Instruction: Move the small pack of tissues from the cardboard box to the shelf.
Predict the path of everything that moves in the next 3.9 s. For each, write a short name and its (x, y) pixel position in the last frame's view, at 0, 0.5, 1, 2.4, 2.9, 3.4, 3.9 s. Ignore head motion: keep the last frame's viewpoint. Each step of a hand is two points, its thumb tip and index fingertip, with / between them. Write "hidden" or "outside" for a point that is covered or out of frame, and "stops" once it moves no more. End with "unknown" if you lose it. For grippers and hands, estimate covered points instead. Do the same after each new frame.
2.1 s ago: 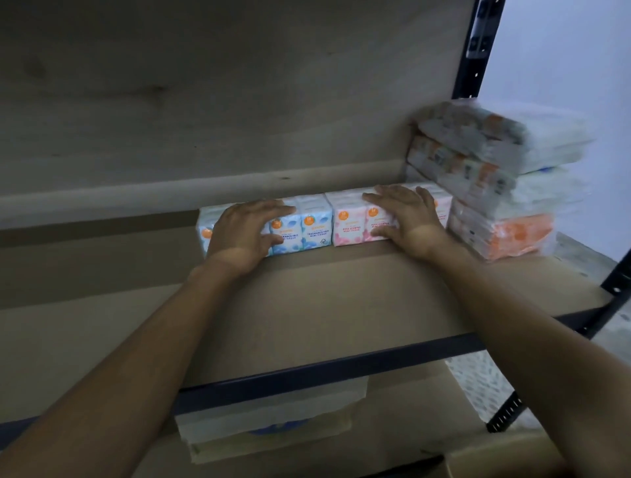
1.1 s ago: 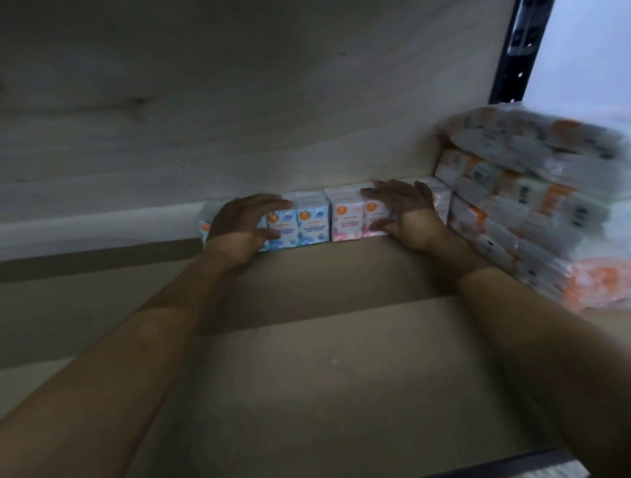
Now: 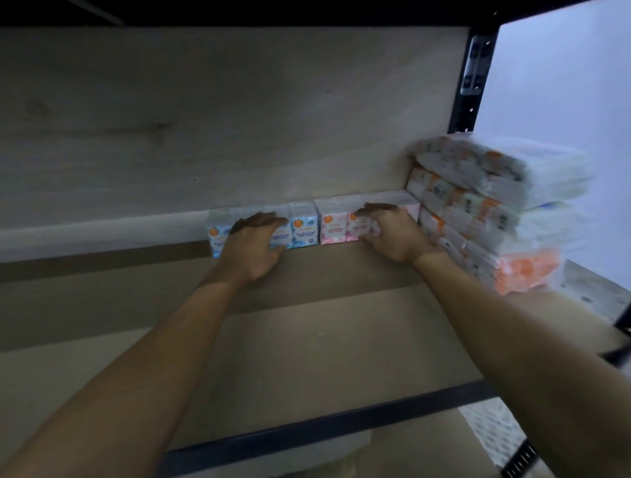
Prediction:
left hand: (283, 244)/(281, 216) (351, 308)/(343, 267) outside outside outside outside outside
right hand: (361, 235)/(359, 211) (395, 311)/(394, 285) outside/(630, 466) outside outside outside outside

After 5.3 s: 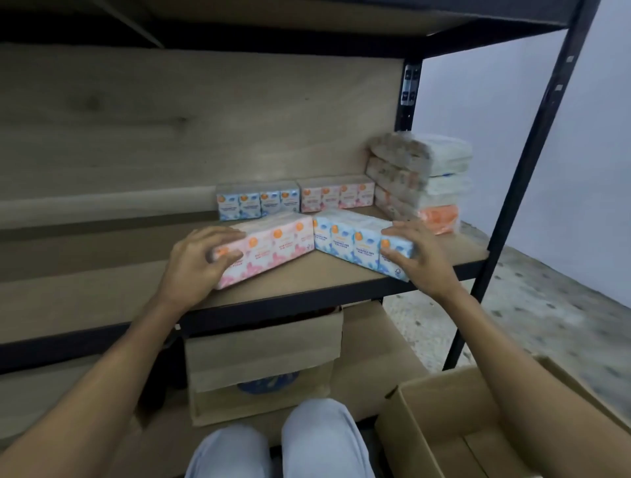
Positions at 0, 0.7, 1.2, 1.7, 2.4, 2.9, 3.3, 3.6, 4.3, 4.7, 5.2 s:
pink tissue multipack: (262, 247) (247, 243) (248, 241) (257, 230) (258, 219) (259, 218) (259, 217) (259, 217) stops
blue tissue multipack: (363, 242) (363, 231) (365, 227) (356, 216) (350, 206) (348, 205) (348, 203) (348, 203) (348, 209) stops
left hand: (239, 254)/(241, 237) (272, 241)/(261, 207) (269, 242)/(262, 209) (274, 232)/(272, 202) (275, 222)/(273, 195) (276, 220)/(273, 192) (276, 221)/(274, 192) (276, 219)/(273, 191) (296, 217)/(291, 202) (375, 253)/(373, 234) (486, 387)/(480, 361)
right hand: (382, 248)/(381, 233) (339, 237)/(347, 201) (350, 239)/(350, 205) (348, 227)/(341, 196) (343, 218)/(336, 189) (341, 216)/(335, 187) (341, 215)/(334, 186) (340, 216)/(335, 186) (347, 221)/(349, 208) (404, 258)/(403, 247) (493, 387)/(488, 370)

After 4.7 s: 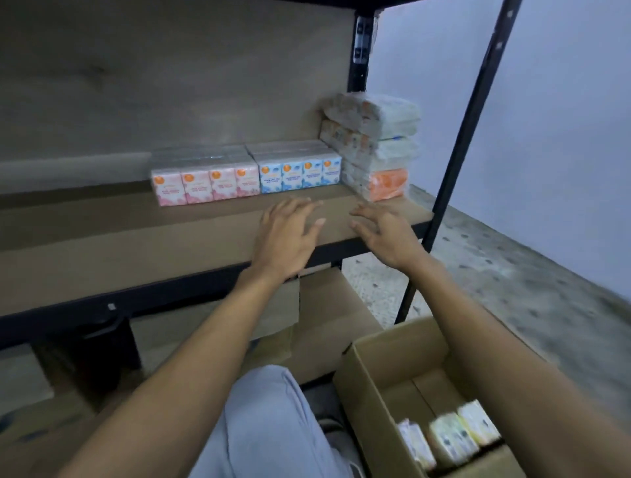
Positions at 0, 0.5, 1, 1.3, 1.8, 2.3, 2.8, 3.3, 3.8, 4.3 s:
yellow tissue multipack: (416, 444) (416, 444) (416, 444) (419, 449) (415, 453) (403, 418) (412, 378) (414, 342) (382, 270) (284, 229)
yellow tissue multipack: (452, 438) (452, 438) (452, 438) (451, 443) (448, 436) (448, 429) (467, 399) (491, 357) (498, 291) (395, 227)
left hand: (322, 217)/(321, 198) (426, 334)/(422, 312) (432, 410)/(416, 389) (435, 433)/(418, 426) (433, 438)/(407, 422) (410, 399)/(410, 401) (422, 363)/(422, 356) (412, 317)/(411, 309) (373, 237)/(375, 228) (260, 204)/(266, 192)
right hand: (352, 221)/(352, 210) (432, 334)/(429, 320) (430, 418)/(424, 396) (431, 444)/(422, 422) (426, 438)/(422, 418) (433, 427)/(425, 416) (457, 391)/(448, 380) (480, 338)/(473, 323) (490, 259)/(478, 241) (394, 205)/(389, 189)

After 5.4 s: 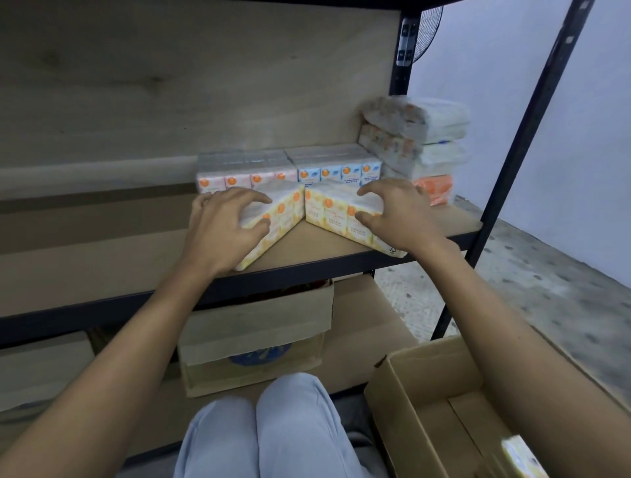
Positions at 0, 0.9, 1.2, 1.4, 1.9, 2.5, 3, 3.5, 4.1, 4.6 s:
yellow tissue multipack: (262, 221) (242, 215) (243, 216) (246, 212) (248, 205) (249, 203) (249, 202) stops
yellow tissue multipack: (355, 215) (369, 208) (367, 207) (364, 203) (358, 196) (355, 193) (355, 193) (355, 191) (346, 184) (346, 184)
left hand: (266, 217)/(269, 198) (243, 220)/(260, 185) (265, 214)/(263, 186) (267, 211)/(266, 184) (267, 205)/(268, 178) (267, 201)/(268, 175) (268, 199)/(268, 174) (274, 197)/(272, 173) (385, 250)/(388, 232) (490, 360)/(487, 337)
right hand: (355, 210)/(359, 189) (361, 213)/(352, 178) (350, 216)/(348, 180) (346, 211)/(344, 177) (342, 203)/(339, 172) (338, 199)/(335, 168) (338, 199)/(335, 168) (350, 191)/(348, 166) (426, 255)/(426, 235) (514, 373)/(512, 351)

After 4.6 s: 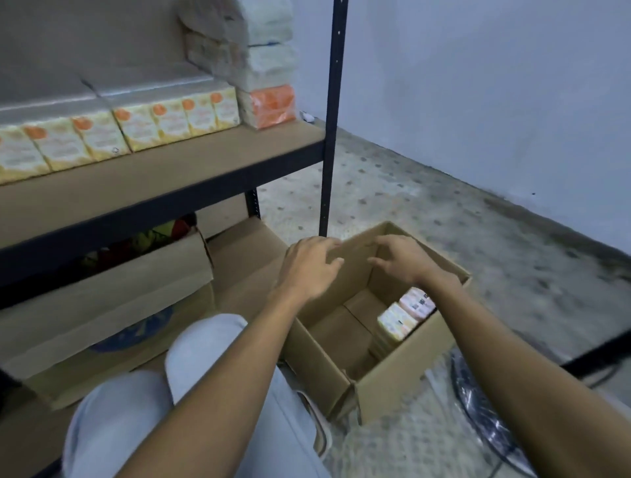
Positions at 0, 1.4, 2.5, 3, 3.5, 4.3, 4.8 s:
yellow tissue multipack: (395, 323) (389, 328) (362, 305) (336, 241) (244, 117) (11, 178) (8, 178)
pink tissue multipack: (417, 304) (411, 309) (407, 292) (400, 234) (364, 122) (179, 137) (173, 136)
left hand: (344, 254)/(342, 236) (398, 313)/(381, 302) (363, 280)/(361, 276) (336, 207)/(336, 206) (208, 47)/(211, 50) outside outside
right hand: (369, 260)/(367, 243) (401, 306)/(399, 301) (403, 280)/(398, 276) (395, 209)/(391, 204) (369, 82)/(362, 72) (212, 136)/(210, 120) (190, 126)/(186, 100)

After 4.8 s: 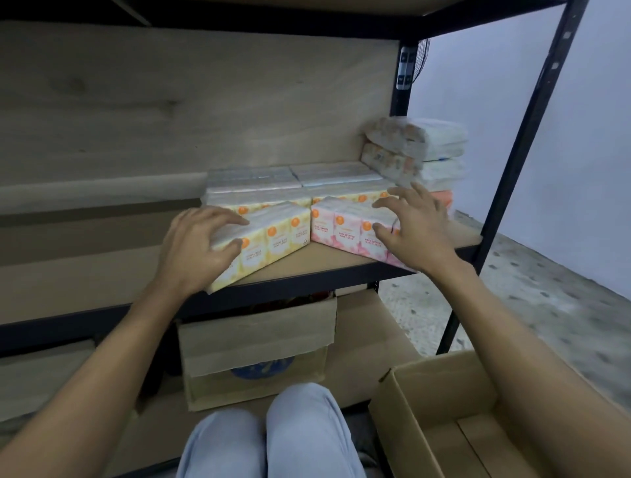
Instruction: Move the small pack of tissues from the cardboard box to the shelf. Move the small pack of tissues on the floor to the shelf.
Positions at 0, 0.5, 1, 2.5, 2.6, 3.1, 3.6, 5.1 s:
yellow tissue multipack: (258, 242) (247, 240) (258, 233) (261, 226) (263, 226) (264, 226) (265, 227) hidden
pink tissue multipack: (363, 231) (373, 226) (379, 223) (373, 216) (374, 215) (374, 216) (374, 216) hidden
left hand: (240, 238)/(246, 221) (286, 234)/(277, 203) (282, 234)/(286, 203) (282, 230)/(288, 201) (284, 229)/(290, 201) (285, 228)/(291, 200) (286, 229)/(290, 199) outside
right hand: (375, 224)/(375, 204) (342, 231)/(350, 201) (359, 232)/(351, 201) (360, 228)/(347, 198) (361, 229)/(347, 199) (358, 229)/(347, 198) (359, 227)/(346, 197) outside

